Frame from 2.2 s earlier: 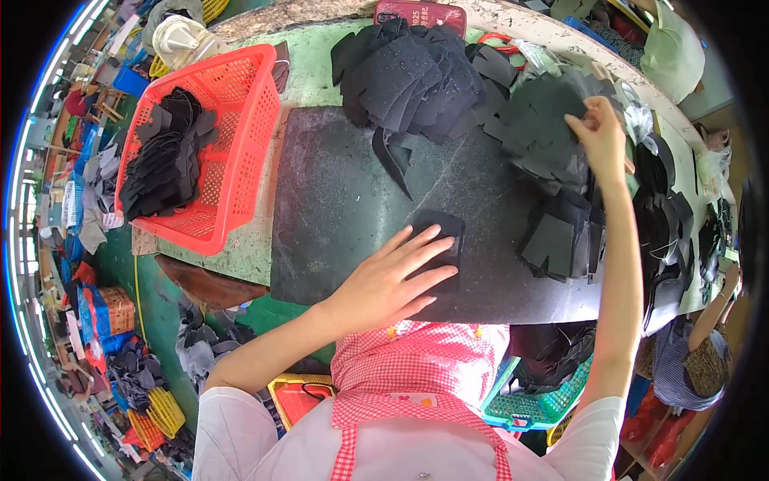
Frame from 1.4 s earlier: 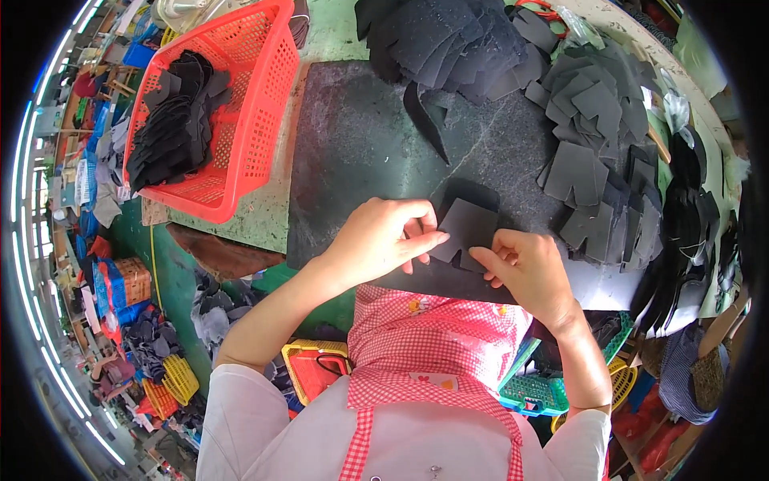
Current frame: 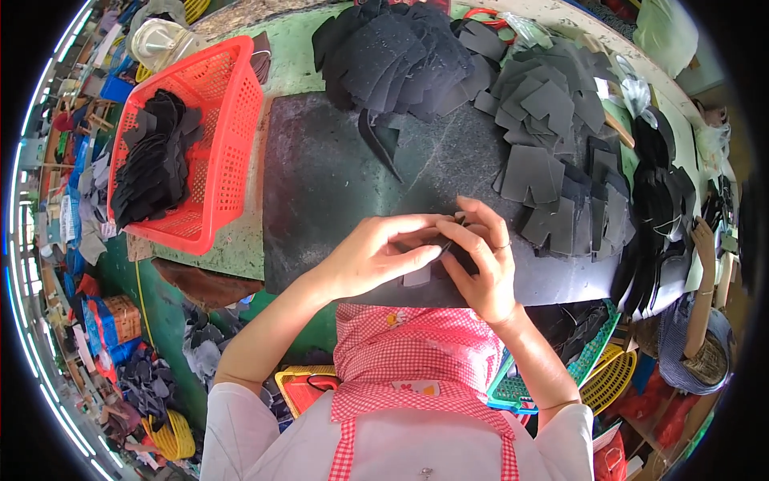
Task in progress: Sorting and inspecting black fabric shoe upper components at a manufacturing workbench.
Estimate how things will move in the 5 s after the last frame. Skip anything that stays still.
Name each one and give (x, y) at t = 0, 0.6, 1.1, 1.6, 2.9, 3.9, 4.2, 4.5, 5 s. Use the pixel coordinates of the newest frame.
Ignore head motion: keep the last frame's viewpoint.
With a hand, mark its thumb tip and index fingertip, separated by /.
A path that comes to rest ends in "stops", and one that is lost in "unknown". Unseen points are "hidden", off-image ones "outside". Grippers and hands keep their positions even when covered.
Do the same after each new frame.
black fabric shoe piece: (447, 247) (495, 242) (474, 254) (592, 205) hidden hidden hidden hidden hidden
grey notched reinforcement piece: (433, 259) (489, 275) (464, 280) (585, 222) (544, 220) (544, 220) (544, 220) hidden hidden
black fabric shoe piece: hidden hidden hidden (428, 245) (423, 255) (423, 255) (430, 235) (488, 220) hidden
grey notched reinforcement piece: hidden hidden hidden hidden (459, 174) (420, 258) (422, 258) (479, 245) hidden
black fabric shoe piece: hidden hidden hidden hidden (365, 161) (365, 161) (365, 161) (364, 164) (396, 245)
grey notched reinforcement piece: hidden hidden hidden hidden hidden (454, 151) (454, 151) (454, 151) (472, 155)
left hand: (435, 244)/(446, 227) (473, 236)/(481, 243) (439, 229)/(462, 237) (414, 223)/(411, 204) (439, 149)/(457, 153) (408, 262)/(392, 262) (398, 257)/(389, 247) (354, 210)/(384, 160) (399, 235)/(416, 198)
right hand: (440, 258)/(439, 226) (509, 218)/(511, 206) (465, 248)/(466, 230) (612, 196)/(621, 184) (479, 141)/(476, 133) (443, 265)/(454, 273) (452, 257)/(466, 228) (501, 255)/(512, 199) (471, 159)/(468, 131)

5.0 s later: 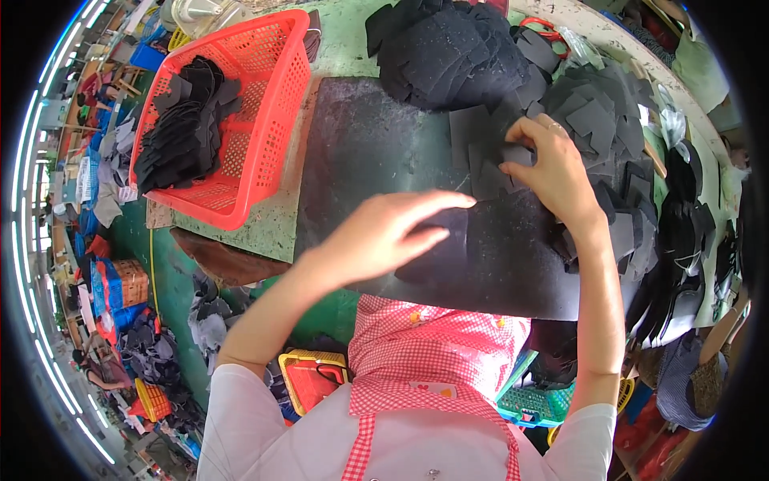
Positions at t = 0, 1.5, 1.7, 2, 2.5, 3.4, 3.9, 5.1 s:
black fabric shoe piece: (435, 243) (457, 250) (471, 233) hidden hidden (586, 218) (586, 218) hidden
grey notched reinforcement piece: (517, 162) (450, 270) (467, 253) hidden hidden (581, 238) (581, 238) hidden
grey notched reinforcement piece: (488, 171) (488, 171) (488, 171) (488, 171) (529, 197) (447, 231) (451, 227) (567, 240)
black fabric shoe piece: hidden hidden hidden hidden (432, 137) (449, 202) (452, 205) (575, 221)
left hand: (439, 234)/(461, 199) (429, 255)/(469, 207) (441, 258)/(466, 188) (446, 81)/(452, 23) (418, 163)/(433, 137) (426, 240)/(415, 244) (427, 241)/(414, 229) (421, 133)/(415, 129)
right hand: (515, 166)/(515, 138) (469, 259)/(487, 223) (486, 265)/(505, 225) (538, 180)/(552, 166) (536, 173)/(545, 164) (463, 240)/(472, 246) (469, 236)/(486, 227) (618, 126)/(627, 126)

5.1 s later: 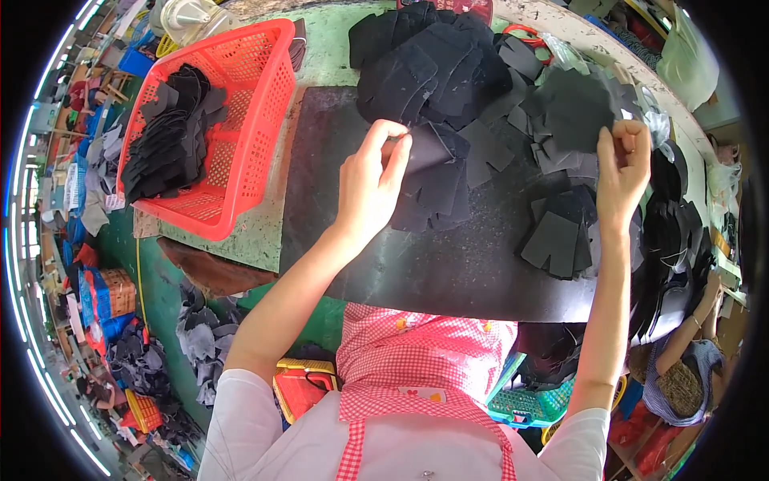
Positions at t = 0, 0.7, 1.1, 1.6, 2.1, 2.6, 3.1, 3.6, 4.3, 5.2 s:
black fabric shoe piece: (423, 147) (425, 171) (415, 247) (412, 252) (412, 252) (409, 220) (551, 214) hidden hidden hidden
grey notched reinforcement piece: (574, 111) (503, 213) (477, 208) (438, 212) (405, 244) (404, 243) (547, 231) (561, 224) stops
black fabric shoe piece: hidden hidden hidden hidden hidden hidden (428, 184) (410, 133) (419, 216) (434, 235)
grey notched reinforcement piece: hidden hidden hidden hidden (510, 168) (510, 168) (510, 168) (441, 187) (419, 241) (425, 258)
left hand: (405, 142)/(399, 138) (411, 159)/(409, 160) (426, 274)/(425, 251) (416, 211)/(406, 218) (393, 244)/(374, 248) (384, 231)/(371, 212) (427, 212)/(433, 188) (389, 135)/(382, 130) (402, 249)/(386, 255) (413, 239)/(424, 203)
right hand: (602, 131)/(610, 131) (504, 176)/(489, 150) (505, 170)/(492, 149) (488, 196)/(497, 193) (429, 247)/(440, 250) (433, 249)/(455, 240) (548, 191)/(563, 160) (458, 200)/(467, 186) (439, 241)/(452, 246) (453, 257)/(474, 244)

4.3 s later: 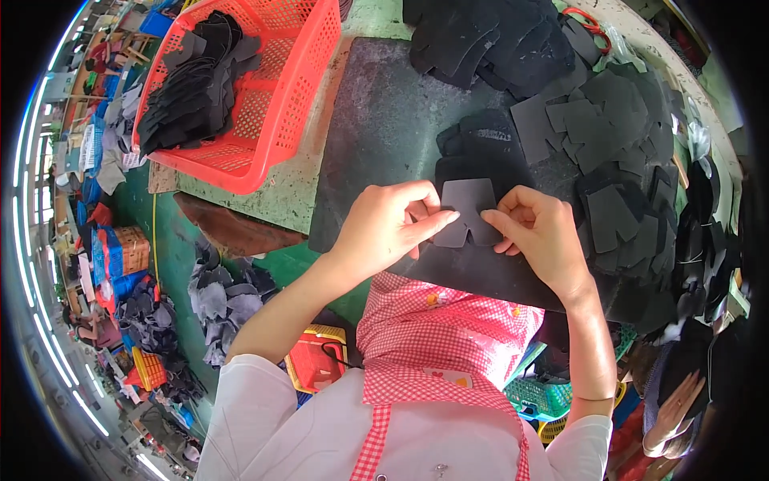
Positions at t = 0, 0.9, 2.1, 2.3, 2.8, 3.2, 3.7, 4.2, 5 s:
black fabric shoe piece: (469, 186) (483, 208) hidden hidden hidden hidden hidden hidden hidden
grey notched reinforcement piece: (466, 213) (470, 232) (599, 231) (599, 231) (599, 231) (599, 231) (599, 231) hidden hidden
black fabric shoe piece: hidden hidden (435, 69) (455, 207) (461, 221) (461, 221) (484, 209) (606, 188) hidden
grey notched reinforcement piece: hidden hidden (475, 163) (526, 176) (467, 200) (459, 206) (478, 232) (595, 195) (595, 195)
black fabric shoe piece: hidden hidden (450, 147) (450, 147) (450, 147) (450, 147) (450, 147) (481, 162) (479, 188)
grey notched reinforcement piece: hidden hidden hidden hidden hidden (515, 263) (522, 250) (530, 236) (478, 217)
left hand: (448, 219)/(430, 224) (460, 210)/(477, 173) (415, 91)/(404, 76) (454, 235)/(456, 196) (455, 199)/(431, 213) (444, 207)/(423, 212) (450, 216)/(460, 194) (478, 179)/(481, 164) (458, 214)/(441, 220)
right hand: (488, 216)/(500, 223) (500, 234)/(523, 223) (508, 157)/(512, 137) (540, 170)/(540, 155) (488, 212)/(499, 205) (485, 219)/(495, 218) (482, 217)/(502, 200) (524, 214)/(520, 197) (495, 222)/(502, 232)

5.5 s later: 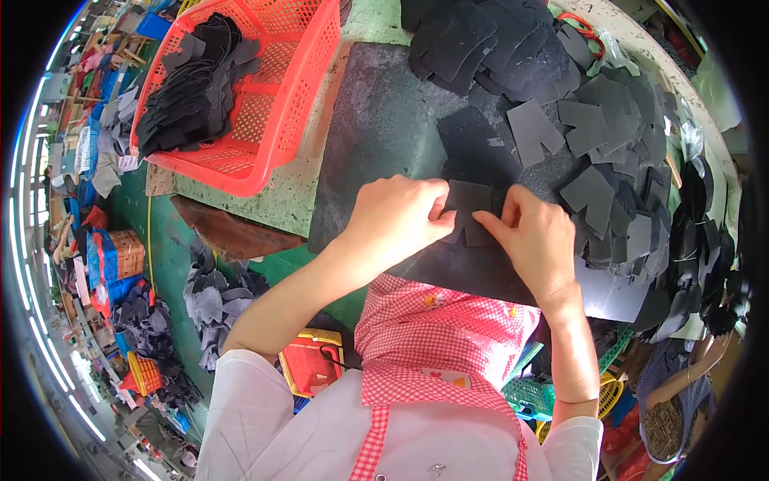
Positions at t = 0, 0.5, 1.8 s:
black fabric shoe piece: (472, 192) (603, 197) (604, 193)
grey notched reinforcement piece: (469, 214) (593, 215) (596, 207)
black fabric shoe piece: (469, 138) (478, 163) (480, 206)
grey notched reinforcement piece: (533, 131) (533, 131) (476, 231)
left hand: (450, 221)/(428, 219) (464, 216)/(483, 179) (463, 240)/(439, 235)
right hand: (478, 222)/(501, 223) (617, 202)/(633, 183) (498, 244)/(509, 245)

